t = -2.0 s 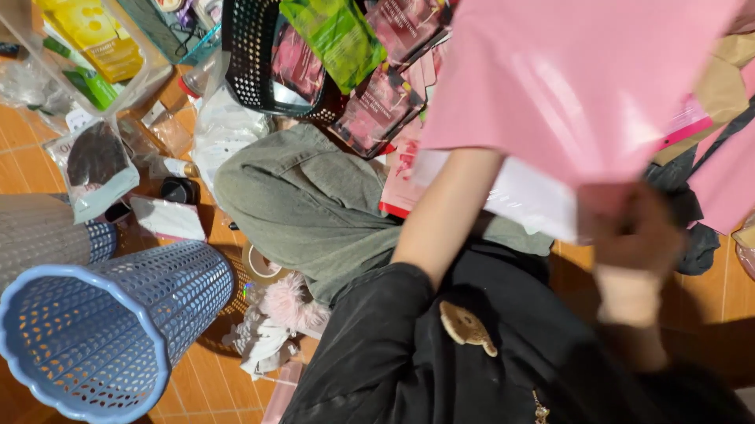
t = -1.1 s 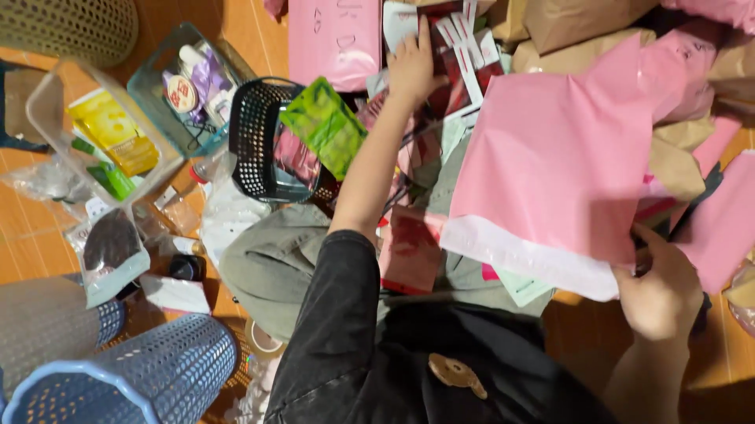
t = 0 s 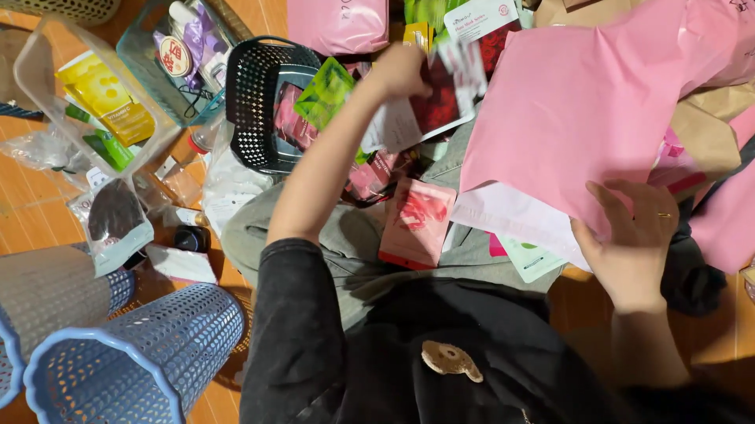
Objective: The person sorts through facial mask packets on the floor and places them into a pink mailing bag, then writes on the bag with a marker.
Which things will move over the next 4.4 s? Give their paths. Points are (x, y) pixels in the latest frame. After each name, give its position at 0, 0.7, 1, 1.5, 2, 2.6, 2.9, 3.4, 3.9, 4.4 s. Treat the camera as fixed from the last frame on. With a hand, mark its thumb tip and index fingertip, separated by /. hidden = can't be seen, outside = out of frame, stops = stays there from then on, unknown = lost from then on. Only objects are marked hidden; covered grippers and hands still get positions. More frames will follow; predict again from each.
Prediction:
pink mailing bag: (572, 130) (557, 129) (549, 125) (527, 164) (527, 164) (527, 164) (527, 164) (527, 164) (527, 164) (591, 139)
stack of white mask packets with red roses: (431, 100) (423, 131) (404, 100) (345, 141) (408, 147) (407, 151) (381, 135) (288, 216) (387, 219) (537, 240)
green mask packet: (327, 97) (330, 130) (326, 175) (410, 143) (401, 117) (365, 136) (345, 147) (309, 166) (426, 158) hidden
pink and red mask packets: (418, 224) (418, 224) (418, 224) (418, 224) (418, 224) (418, 224) (418, 224) (394, 225) (439, 231) (487, 321)
left hand: (423, 91)/(417, 64) (408, 124)/(412, 100) (381, 118)/(366, 97) (333, 140)/(297, 115) (393, 160)/(394, 128) (392, 172)/(384, 151) (372, 138)/(359, 126) (286, 228)/(280, 199) (382, 228)/(386, 203) (516, 228)/(529, 214)
right hand: (582, 216)/(597, 192) (557, 209)/(572, 194) (558, 209)/(570, 195) (509, 223)/(512, 216) (548, 222)/(550, 219) (473, 271)/(471, 263) (451, 250)/(453, 224) (418, 215)/(416, 209) (495, 216)/(510, 214) (674, 187)/(670, 181)

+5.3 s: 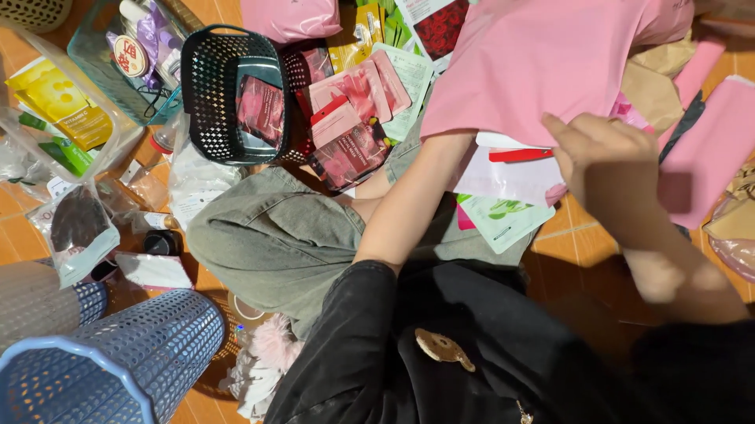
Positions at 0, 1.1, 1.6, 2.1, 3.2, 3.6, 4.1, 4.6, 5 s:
pink mailing bag: (537, 77) (518, 150) (501, 147) (494, 140) (492, 135) stops
dark pink whitening mask packet: (350, 154) (350, 154) (375, 152) (348, 127) (376, 137) (374, 122) (432, 86) (399, 110) (391, 129)
left hand: (511, 74)/(527, 73) (506, 192)/(516, 172) (355, 151)/(349, 145) (348, 136)/(317, 128) (367, 154)/(340, 107) (375, 133)/(375, 125) (408, 95)/(405, 79) (393, 110)/(383, 96) (383, 132)/(378, 104)
right hand: (560, 141)/(549, 119) (565, 220)/(567, 211) (534, 221)/(546, 215) (528, 216)/(542, 215) (517, 228)/(503, 216) (533, 221)/(515, 204) (528, 210)/(518, 194) (527, 216)/(518, 192) (513, 215)/(515, 192)

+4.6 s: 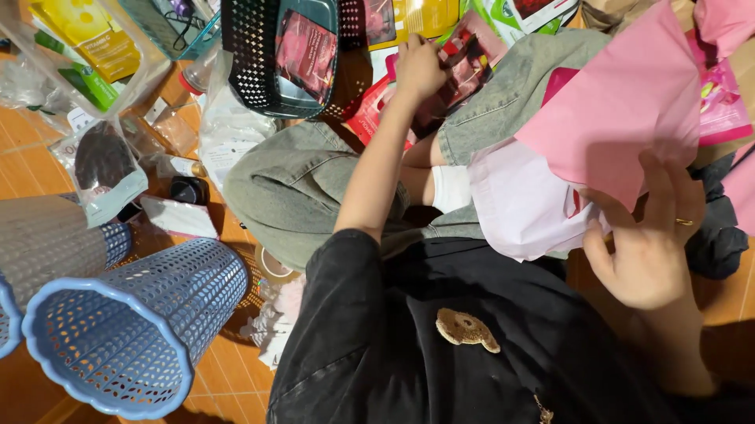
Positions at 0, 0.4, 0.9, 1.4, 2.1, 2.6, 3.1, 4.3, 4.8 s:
pink mailing bag: (602, 130) (611, 130) (622, 141) (606, 146) (649, 130) (638, 127) (629, 117) (637, 125) (625, 129)
dark pink whitening mask packet: (454, 73) (446, 95) (440, 97) (439, 102) (493, 272) (551, 236) (580, 194) hidden hidden
pale green mask packet: hidden hidden hidden hidden (408, 228) (479, 225) hidden hidden hidden
left hand: (447, 72)/(439, 53) (436, 97)/(436, 64) (434, 85)/(431, 64) (413, 107)/(415, 92) (505, 242)/(522, 212) (568, 197)/(573, 153) (609, 127)/(614, 87) (615, 129)/(608, 102) (598, 151)/(592, 131)
right hand: (597, 220)/(592, 192) (581, 217)/(590, 192) (565, 219)/(569, 195) (569, 218)/(571, 214) (633, 225)/(671, 177) (630, 212)/(660, 203) (622, 205)/(634, 203) (625, 197)/(629, 160) (613, 199)/(615, 168)

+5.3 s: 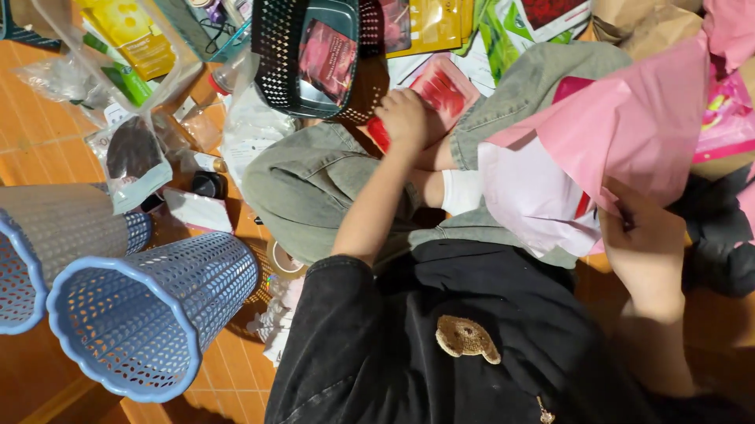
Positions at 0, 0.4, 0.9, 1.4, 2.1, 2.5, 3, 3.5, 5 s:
pink mailing bag: (608, 141) (608, 143) (605, 143) (597, 139) (597, 141) (594, 147) (593, 152) (594, 157) (577, 169)
stack of pink and red mask packets: (431, 100) (427, 102) (453, 105) (444, 21) (429, 93) (429, 93) (428, 134) (417, 136) (417, 136)
gold eye mask packet: hidden hidden hidden hidden hidden (419, 54) (419, 54) (419, 54) (187, 97)
left hand: (417, 107)/(405, 96) (442, 119)/(425, 111) (441, 122)/(426, 102) (430, 33)/(431, 15) (433, 89)/(426, 86) (418, 106)/(449, 88) (419, 128)/(410, 120) (447, 76)/(425, 42) (184, 128)/(192, 120)
right hand: (603, 197)/(608, 181) (599, 199)/(604, 181) (595, 203)/(599, 181) (600, 207)/(602, 186) (596, 208)/(600, 189) (603, 207)/(606, 191) (603, 209)/(611, 192) (608, 220)/(615, 203) (570, 214)/(591, 184)

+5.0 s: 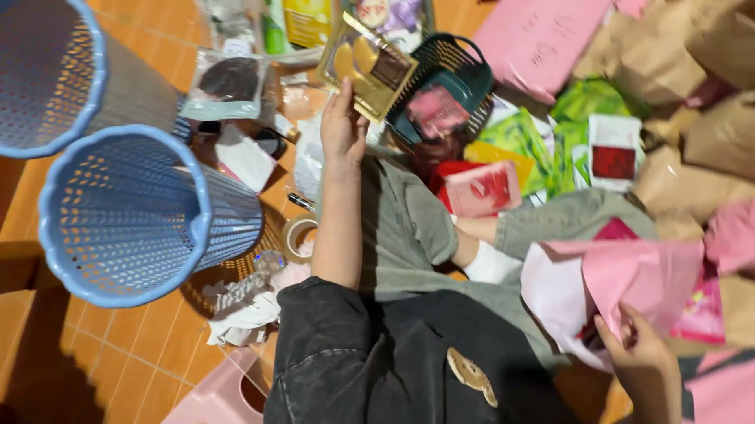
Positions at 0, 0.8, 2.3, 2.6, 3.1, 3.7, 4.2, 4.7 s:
pink mailing bag: (619, 289) (636, 302) (701, 296) (680, 288) (702, 289) (700, 304) (707, 304) (706, 300)
stack of pink and red mask packets: (478, 188) (508, 195) (606, 258) (602, 316) (595, 322) (575, 349) (582, 351) (590, 342)
gold eye mask packet: (367, 66) (340, 14) stops
left hand: (349, 84)/(355, 83) (512, 189)/(517, 158) (567, 258)/(580, 236) (550, 302)/(578, 288) (603, 309)/(630, 296) (638, 314)/(651, 290) (625, 327)/(629, 320) (629, 332)/(629, 322)
right hand: (599, 323)/(624, 307) (613, 338)/(635, 320) (712, 357)/(712, 353) (680, 336)/(685, 327) (657, 327)/(669, 317) (650, 330)/(672, 311) (664, 323)/(682, 308) (671, 327)/(689, 306)

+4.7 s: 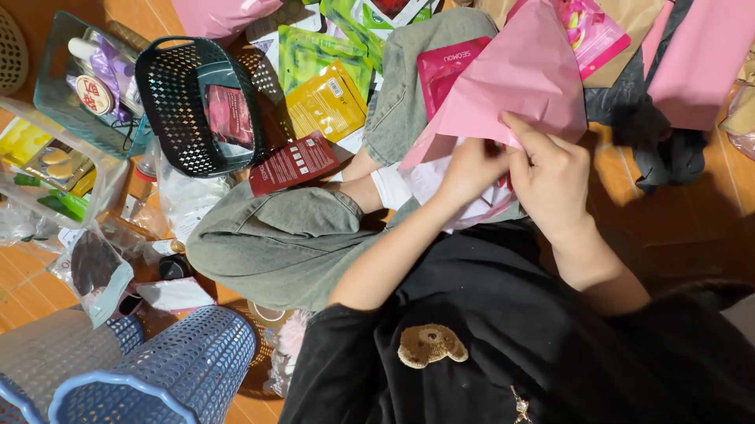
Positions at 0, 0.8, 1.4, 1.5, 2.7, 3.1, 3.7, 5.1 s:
pink mailing bag: (513, 94) (482, 119) (485, 107) (487, 109) (420, 151) (421, 161) (425, 150) (375, 224)
dark red mask packet: (294, 164) (317, 159) (336, 121) (340, 143) (389, 271) hidden hidden hidden
yellow mask packet: (326, 104) (326, 104) (340, 84) (350, 98) hidden (385, 272) hidden hidden
left hand: (520, 146)/(515, 134) (321, 181)/(305, 134) (331, 113)/(315, 74) (338, 127)/(318, 76) (370, 228)/(372, 212) (363, 202)/(371, 190) (380, 196)/(391, 184) (385, 342)/(384, 331)
right hand: (514, 143)/(507, 114) (498, 139)/(487, 126) (504, 144)/(496, 129) (507, 144)/(503, 131) (383, 234)/(359, 206) (371, 270)/(336, 231) (369, 272)/(326, 251) (391, 148)/(399, 140)

